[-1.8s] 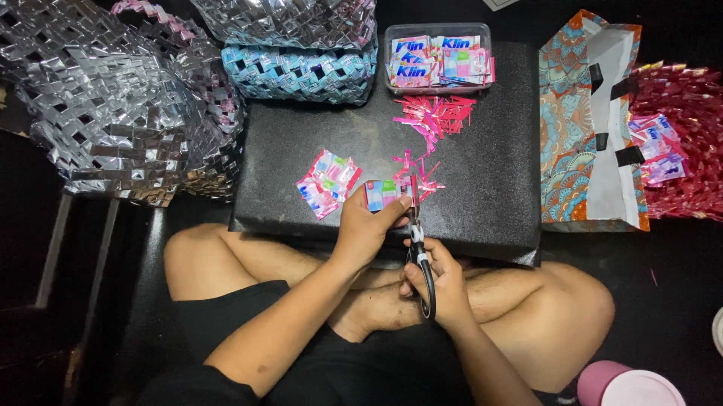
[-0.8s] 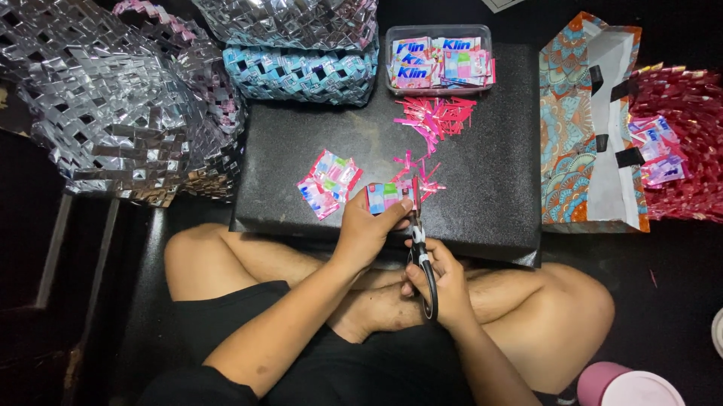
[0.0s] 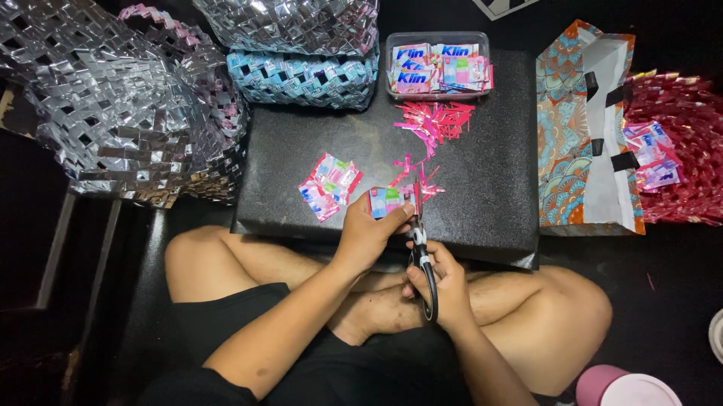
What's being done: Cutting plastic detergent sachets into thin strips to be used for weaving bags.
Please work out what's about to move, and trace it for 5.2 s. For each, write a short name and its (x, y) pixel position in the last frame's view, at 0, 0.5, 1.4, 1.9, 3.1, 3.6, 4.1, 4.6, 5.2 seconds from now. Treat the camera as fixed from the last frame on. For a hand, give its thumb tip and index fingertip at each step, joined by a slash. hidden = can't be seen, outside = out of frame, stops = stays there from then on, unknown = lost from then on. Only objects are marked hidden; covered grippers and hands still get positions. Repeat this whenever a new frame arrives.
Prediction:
pink detergent sachet: (393, 201) (394, 202) (401, 187) (402, 203) (393, 192) stops
left hand: (409, 209)/(401, 204) (410, 210)/(401, 204) (401, 196)/(398, 204) (400, 207)/(395, 199) stops

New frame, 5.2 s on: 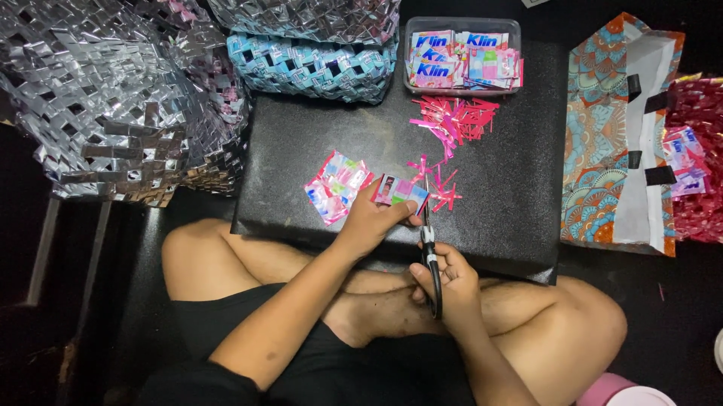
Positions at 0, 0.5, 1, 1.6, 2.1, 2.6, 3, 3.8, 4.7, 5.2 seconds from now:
black and white scissors: (428, 238) (428, 238) (446, 242) (446, 240) (442, 238) (439, 236) (439, 237) (435, 237) stops
right hand: (415, 272)/(422, 247) (416, 271)/(422, 246) (429, 277)/(431, 242) (426, 273)/(435, 244) (424, 270)/(432, 244) (422, 269)/(431, 243) (422, 265)/(429, 243) (419, 266)/(427, 245) stops

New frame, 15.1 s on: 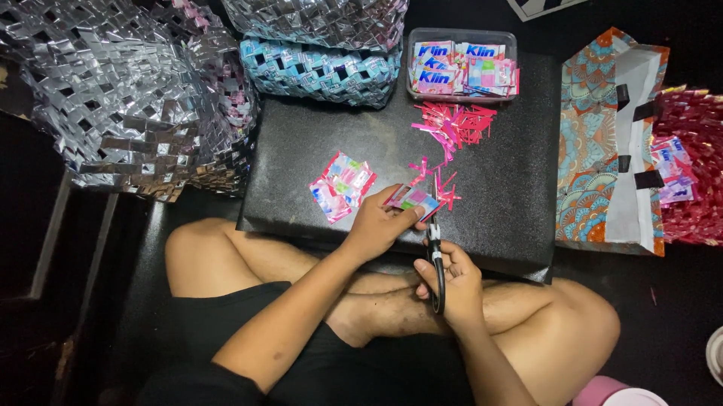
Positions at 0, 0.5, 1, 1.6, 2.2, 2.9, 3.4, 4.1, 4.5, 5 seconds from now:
pink detergent sachet: (413, 202) (416, 206) (421, 210) (422, 212) (423, 216) (426, 217) stops
left hand: (420, 212)/(422, 206) (424, 215)/(423, 209) (430, 222)/(429, 211) (428, 222)/(428, 215) stops

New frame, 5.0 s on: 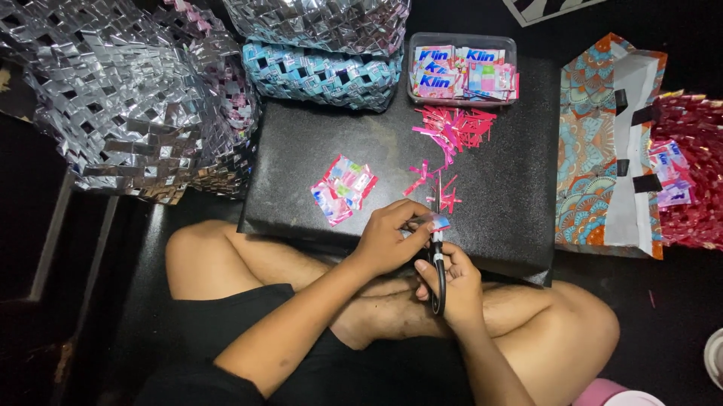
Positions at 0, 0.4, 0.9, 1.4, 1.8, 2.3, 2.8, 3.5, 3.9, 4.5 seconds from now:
black and white scissors: (437, 239) (438, 239) (439, 239) (455, 243) (459, 241) (440, 242) (432, 244) (426, 245) stops
pink detergent sachet: (429, 223) (429, 223) (417, 205) (405, 200) (400, 196) (401, 197) (410, 196) (412, 197) (406, 196) (406, 195)
left hand: (429, 225)/(431, 221) (430, 227)/(432, 222) (419, 218)/(421, 205) (423, 219)/(417, 202) (425, 207)/(421, 200) (415, 204)/(416, 206) (421, 203)/(414, 198) (422, 199)/(411, 208) (417, 194)/(408, 203) (415, 196)/(405, 203)
right hand: (421, 263)/(429, 248) (421, 263)/(429, 248) (423, 266)/(430, 247) (438, 267)/(439, 245) (442, 264)/(443, 245) (426, 268)/(428, 248) (421, 269)/(420, 249) (415, 270)/(413, 248) stops

